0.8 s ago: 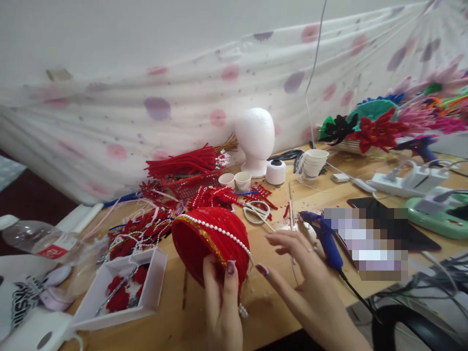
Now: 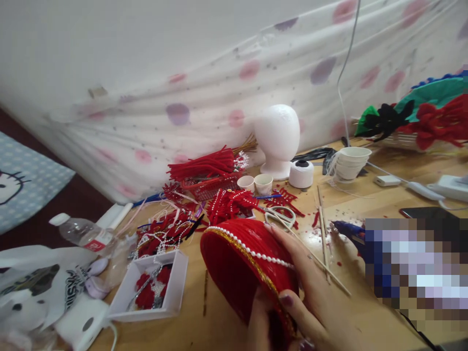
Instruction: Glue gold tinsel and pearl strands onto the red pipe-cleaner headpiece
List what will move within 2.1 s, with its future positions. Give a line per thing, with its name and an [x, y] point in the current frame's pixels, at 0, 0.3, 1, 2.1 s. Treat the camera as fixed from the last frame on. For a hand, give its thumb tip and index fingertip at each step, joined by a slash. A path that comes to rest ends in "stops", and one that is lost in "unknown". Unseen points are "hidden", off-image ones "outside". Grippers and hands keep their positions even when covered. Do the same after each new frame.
red pipe-cleaner headpiece with gold and pearl trim: [249, 273] [252, 280] [258, 290] [254, 283]
right hand: [276, 289]/[272, 229] [279, 327]/[283, 240] outside/[312, 259] [288, 306]/[292, 258]

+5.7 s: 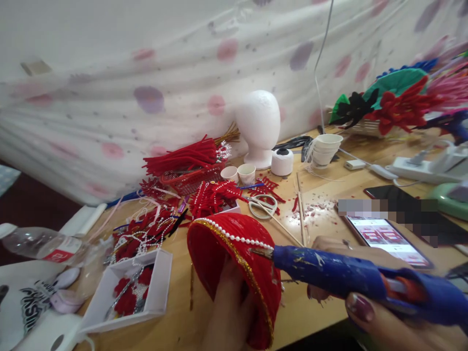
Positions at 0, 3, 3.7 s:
red pipe-cleaner headpiece with gold and pearl trim: [235, 273] hidden [226, 263]
blue hot glue gun: [362, 281] [438, 344] outside
right hand: [318, 283]/[320, 302] [338, 337]/[307, 309] outside

